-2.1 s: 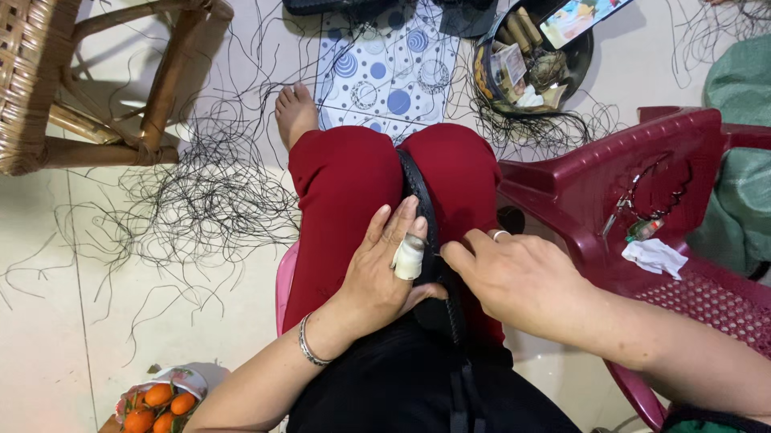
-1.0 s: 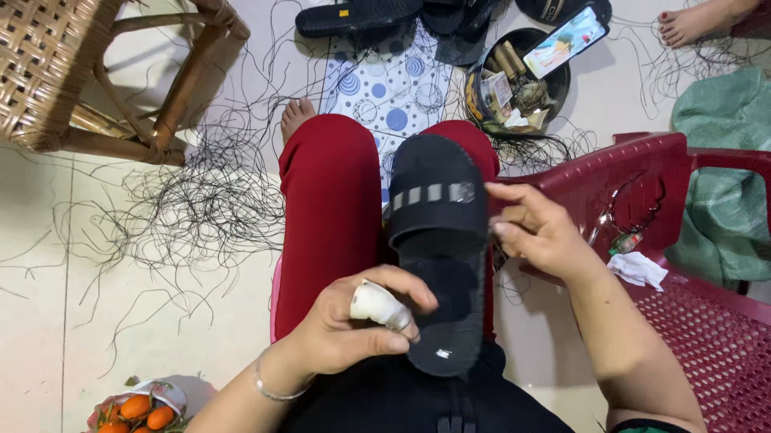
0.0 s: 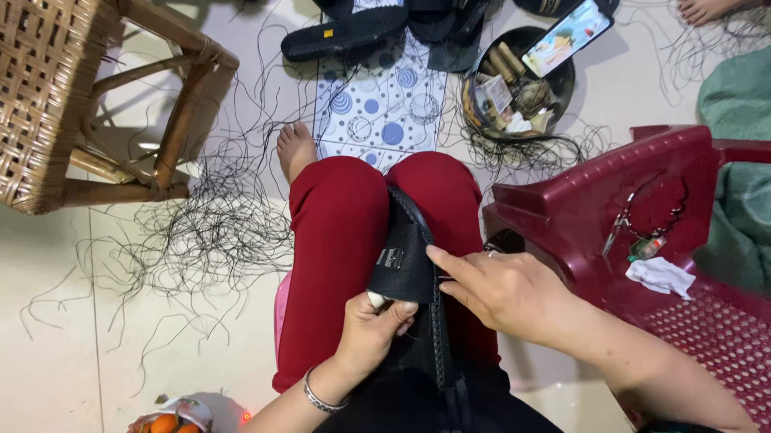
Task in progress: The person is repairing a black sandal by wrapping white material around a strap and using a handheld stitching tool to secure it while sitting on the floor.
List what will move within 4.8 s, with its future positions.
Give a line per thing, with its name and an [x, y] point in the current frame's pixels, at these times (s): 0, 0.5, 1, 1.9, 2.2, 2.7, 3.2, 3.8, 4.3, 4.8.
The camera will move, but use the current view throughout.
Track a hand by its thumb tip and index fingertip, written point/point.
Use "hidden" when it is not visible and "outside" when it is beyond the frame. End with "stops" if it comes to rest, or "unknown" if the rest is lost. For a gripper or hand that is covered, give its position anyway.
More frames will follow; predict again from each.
wooden-handled stitching awl: [470, 279] [576, 285] [506, 281] [716, 209] [509, 252] [480, 271] [528, 197] [463, 266] [446, 269] [467, 270]
thin black stitching thread: hidden hidden [447, 284] [454, 272] [454, 262] [389, 283] [330, 303] hidden hidden hidden
left hand: [412, 304]/[409, 311] [408, 309]/[391, 321] [368, 317]/[361, 322] [235, 290]/[228, 272] [405, 383]/[383, 387] [372, 329]/[338, 338] [254, 344]/[246, 348] [422, 315]/[392, 225] [402, 306]/[375, 257] [403, 333]/[405, 322]
right hand: [446, 286]/[434, 251] [547, 311]/[526, 238] [468, 292]/[468, 284] [701, 194]/[710, 182] [486, 246]/[479, 227] [464, 262]/[441, 288] [518, 194]/[531, 162] [456, 282]/[425, 261] [417, 280]/[426, 263] [422, 279]/[434, 272]

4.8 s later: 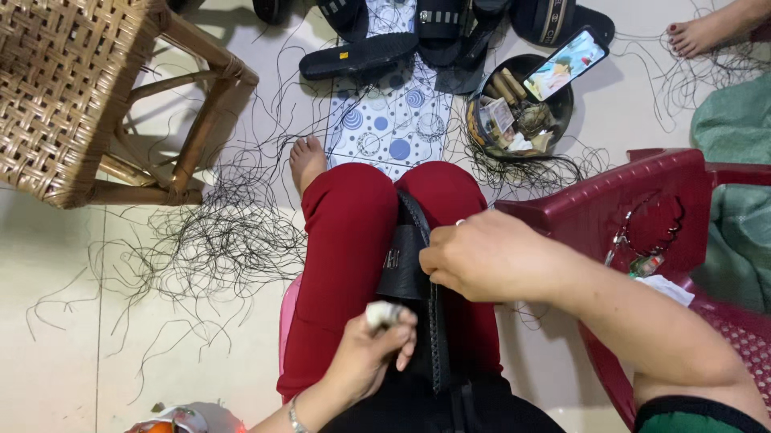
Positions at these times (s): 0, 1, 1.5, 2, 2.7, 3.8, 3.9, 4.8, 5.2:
wooden-handled stitching awl: [474, 266] [526, 267] [495, 284] [495, 277] [497, 263] [476, 263] stops
thin black stitching thread: hidden [388, 306] [383, 299] [460, 272] hidden hidden hidden hidden hidden
left hand: [410, 330]/[412, 321] [378, 322]/[378, 295] [371, 310]/[367, 280] [270, 289]/[258, 263] [367, 313]/[342, 299] [429, 319]/[406, 228] [430, 319]/[407, 227] [429, 314]/[395, 223] [434, 314]/[401, 226]
right hand: [431, 276]/[442, 271] [488, 288]/[492, 280] [488, 273]/[464, 253] unknown

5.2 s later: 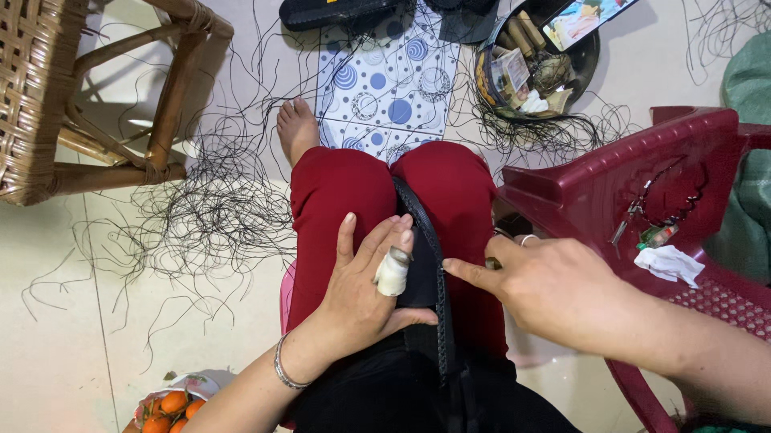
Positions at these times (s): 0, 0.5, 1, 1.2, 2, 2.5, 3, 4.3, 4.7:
black slide sandal with striped strap: [428, 274] [421, 272] [438, 273] [470, 303] [433, 278] stops
wooden-handled stitching awl: [492, 265] [456, 260] [525, 263] [542, 243] [528, 286] stops
left hand: [443, 321]/[407, 233] [439, 311]/[404, 227] [427, 326]/[389, 249] [422, 346]/[414, 325] [434, 355]/[438, 326] [418, 292]/[417, 251] [379, 264]/[399, 232] [346, 239]/[349, 204] [363, 265]/[372, 264]
right hand: [510, 281]/[451, 263] [468, 283]/[450, 268] [496, 266]/[482, 222] [523, 253]/[509, 212] [458, 336]/[461, 327] [428, 337]/[431, 324] [406, 282]/[401, 290] [358, 251]/[372, 272] [390, 294]/[380, 287]

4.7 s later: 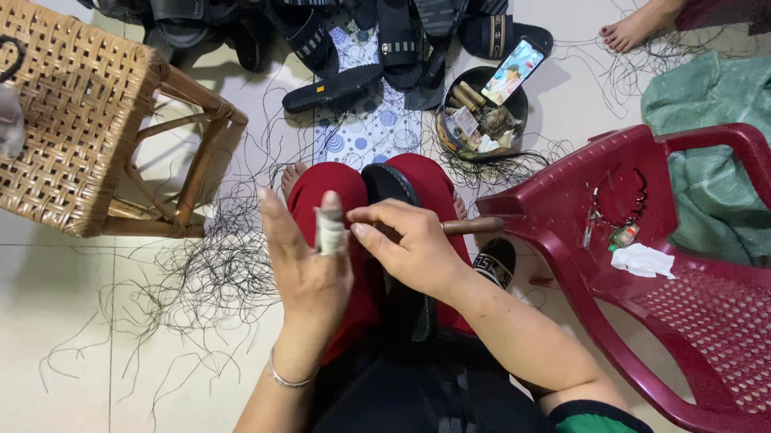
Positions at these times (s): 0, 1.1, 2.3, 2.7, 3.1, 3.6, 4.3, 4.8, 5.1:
black slide sandal with striped strap: [404, 247] [404, 247] [404, 247] [404, 247] [404, 247] [394, 248] [399, 246] [389, 236] [389, 236]
wooden-handled stitching awl: [467, 226] [467, 226] [467, 226] [467, 226] [451, 229] [441, 236] [451, 241] [487, 241] [484, 283]
thin black stitching thread: hidden hidden hidden hidden hidden hidden hidden [432, 249] [431, 269]
left hand: [341, 223]/[340, 193] [383, 263]/[362, 191] [376, 252]/[376, 199] [372, 252]/[345, 244] [370, 291]/[364, 297] [401, 282]/[401, 280] [400, 276]/[400, 290] [360, 289]/[364, 299] [345, 283]/[348, 290]
right hand: [357, 223]/[350, 221] [349, 254]/[347, 231] [363, 255]/[371, 269] [406, 248]/[404, 248] [430, 242]/[431, 225] [419, 238]/[438, 244] [452, 248]/[432, 240] [474, 247]/[463, 233] [453, 292]/[461, 290]

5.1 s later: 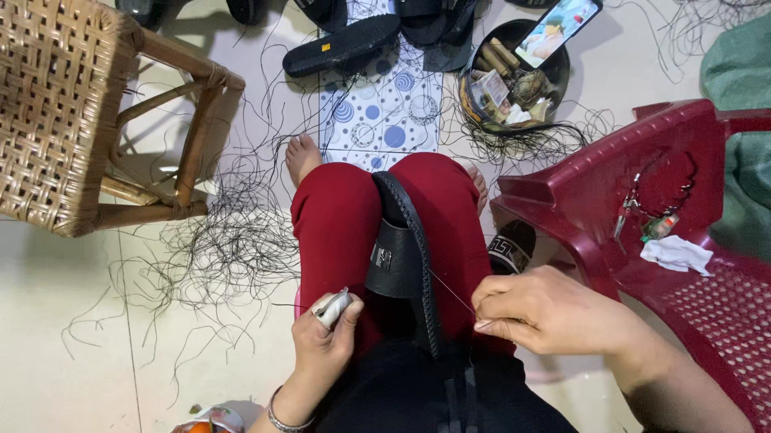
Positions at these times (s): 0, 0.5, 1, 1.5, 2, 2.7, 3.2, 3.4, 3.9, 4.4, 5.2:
black slide sandal with striped strap: [404, 262] [404, 262] [404, 262] [404, 262] [404, 262] [404, 262] [404, 262] [404, 262] [404, 262] [404, 262] [409, 240]
wooden-handled stitching awl: [512, 315] [504, 283] [495, 247] [525, 244] [507, 239] [473, 245] [471, 250] [465, 245] [462, 228] [457, 205] [454, 223]
thin black stitching thread: [452, 292] [455, 247] hidden hidden hidden hidden [444, 241] [446, 241] [451, 243] hidden hidden
left hand: [356, 302]/[359, 307] [254, 284]/[256, 281] [256, 262]/[257, 262] [372, 291]/[371, 268] [373, 285]/[371, 264] [375, 277]/[373, 257] [375, 278]/[372, 258] [370, 281]/[368, 261] [338, 298]/[377, 290] [172, 210]/[205, 199] [412, 288]/[408, 208]
right hand: [477, 325]/[485, 321] [648, 165]/[647, 168] [463, 258]/[460, 264] [498, 257]/[493, 264] [467, 245]/[467, 244] [443, 253]/[445, 262] [463, 253]/[460, 243] [455, 241]/[452, 237] [544, 197]/[540, 177] [453, 206]/[438, 251] [451, 252]/[429, 240]

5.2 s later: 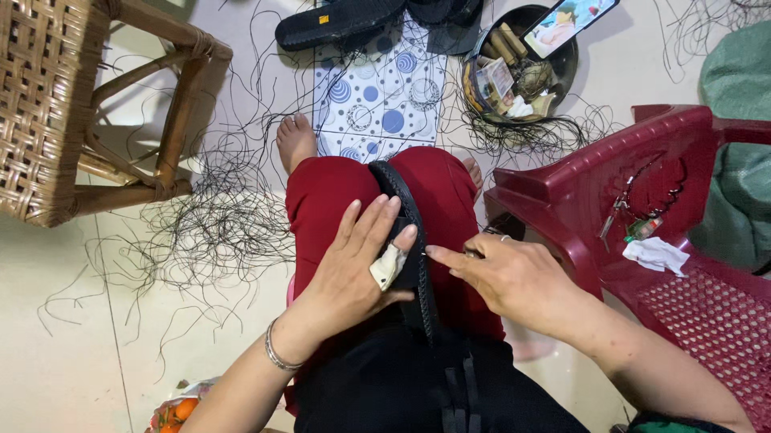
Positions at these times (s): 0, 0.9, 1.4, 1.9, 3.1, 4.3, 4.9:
wooden-handled stitching awl: [470, 254] [467, 251] [461, 248] hidden [566, 317] hidden [504, 263]
left hand: [413, 299]/[419, 227] [433, 280]/[425, 225] [362, 301]/[362, 291] [421, 293]/[413, 288] [348, 290]/[348, 273] [358, 304]/[357, 282] [387, 301]/[352, 315]
right hand: [457, 269]/[435, 256] [475, 269]/[448, 255] [435, 257]/[444, 248] [452, 261]/[464, 259] [515, 334]/[500, 298] [592, 195]/[602, 177] [489, 259]/[464, 281]

